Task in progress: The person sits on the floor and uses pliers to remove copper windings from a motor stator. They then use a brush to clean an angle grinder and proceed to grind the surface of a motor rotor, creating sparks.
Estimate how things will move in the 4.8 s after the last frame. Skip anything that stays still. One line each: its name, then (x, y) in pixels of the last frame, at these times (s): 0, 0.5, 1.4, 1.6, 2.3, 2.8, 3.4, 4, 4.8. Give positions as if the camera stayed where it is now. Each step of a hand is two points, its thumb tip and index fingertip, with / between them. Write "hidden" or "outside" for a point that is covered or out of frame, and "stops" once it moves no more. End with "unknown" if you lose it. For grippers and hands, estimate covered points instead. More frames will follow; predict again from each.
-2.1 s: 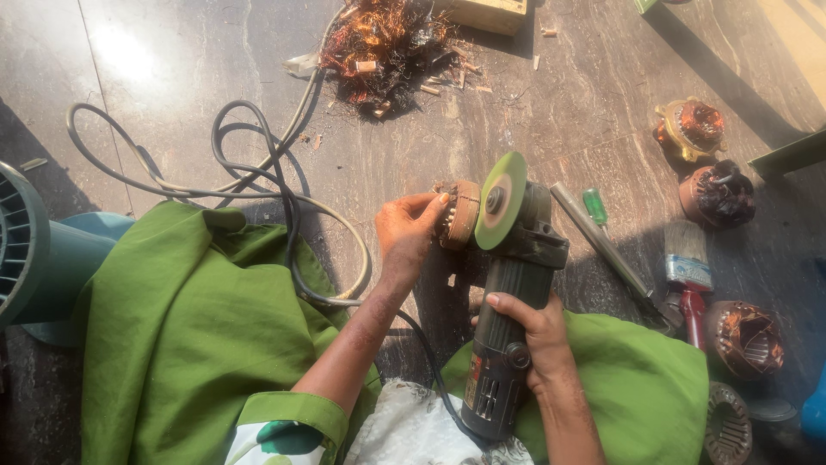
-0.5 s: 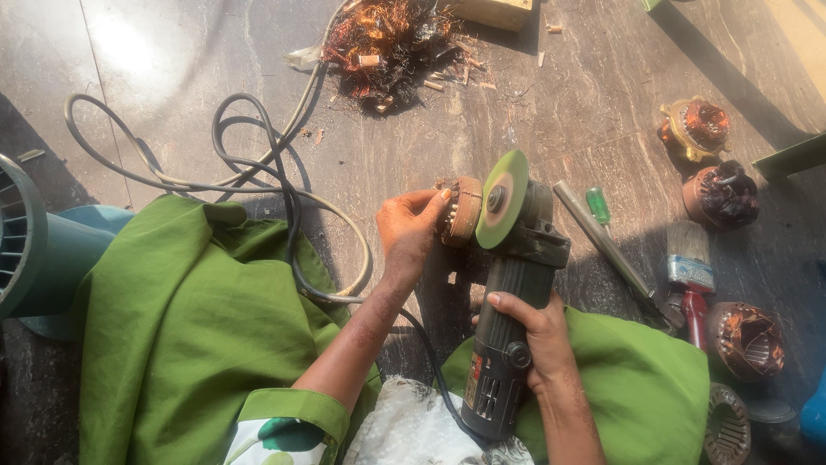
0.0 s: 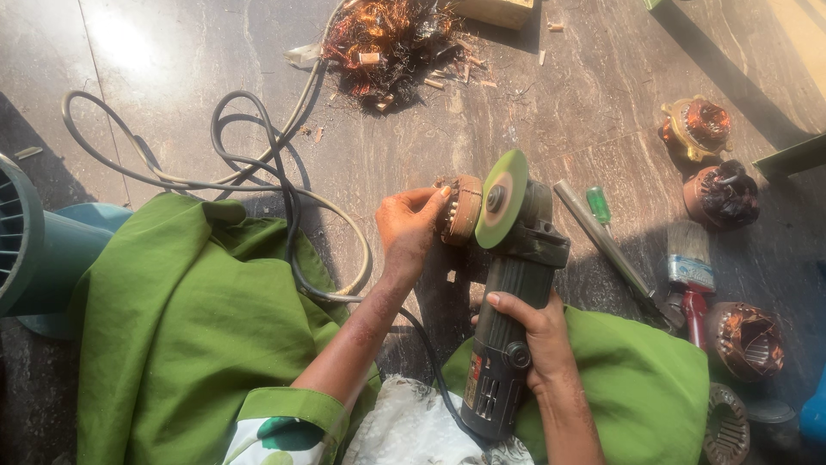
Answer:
left hand: (445, 192)/(443, 190) (445, 191)/(441, 189) (445, 187)/(441, 186) (445, 186)/(441, 186) (446, 182)/(443, 186) (447, 180)/(442, 183) (446, 176)/(441, 182) (448, 173)/(442, 179) (449, 165)/(439, 173)

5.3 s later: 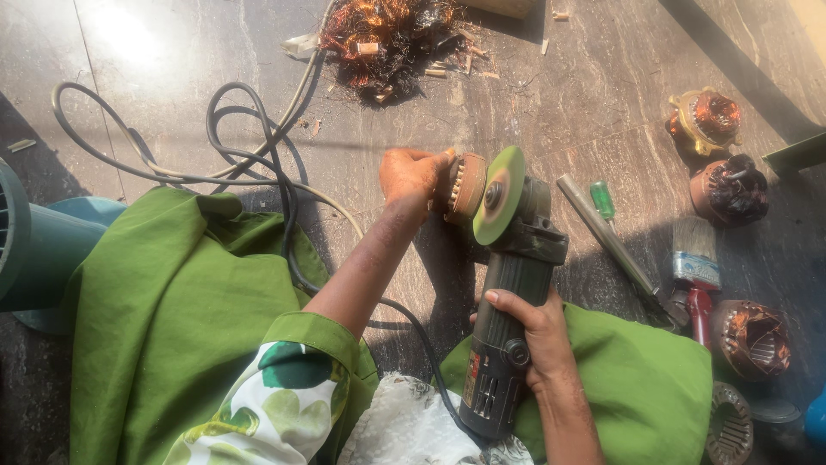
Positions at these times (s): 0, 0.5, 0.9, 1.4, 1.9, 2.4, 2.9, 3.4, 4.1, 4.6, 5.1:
black angle grinder with green disc: (515, 289) (515, 289) (515, 290) (517, 292) (518, 290) (520, 290) (530, 295) (570, 312) (530, 290) (522, 287) (518, 285)
rusty motor stator with copper windings: (465, 189) (466, 185) (468, 182) (467, 180) (469, 178) (470, 176) (473, 174) (467, 172) (453, 198) stops
left hand: (452, 155)/(441, 163) (453, 150)/(444, 161) (454, 145)/(445, 158) (454, 142)/(446, 156) (457, 138)/(449, 153) (457, 134)/(450, 144) (458, 131)/(452, 138) (447, 169)/(440, 165) (439, 178)/(434, 184) (440, 192)/(433, 186) (443, 191)/(437, 186)
right hand: (493, 296)/(498, 281) (494, 296)/(499, 281) (494, 296)/(498, 281) (495, 297)/(499, 281) (496, 297)/(499, 280) (497, 296)/(498, 282) (513, 303)/(510, 285) (560, 323)/(544, 294) (512, 301)/(508, 276) (502, 296)/(502, 274) (499, 294)/(498, 274)

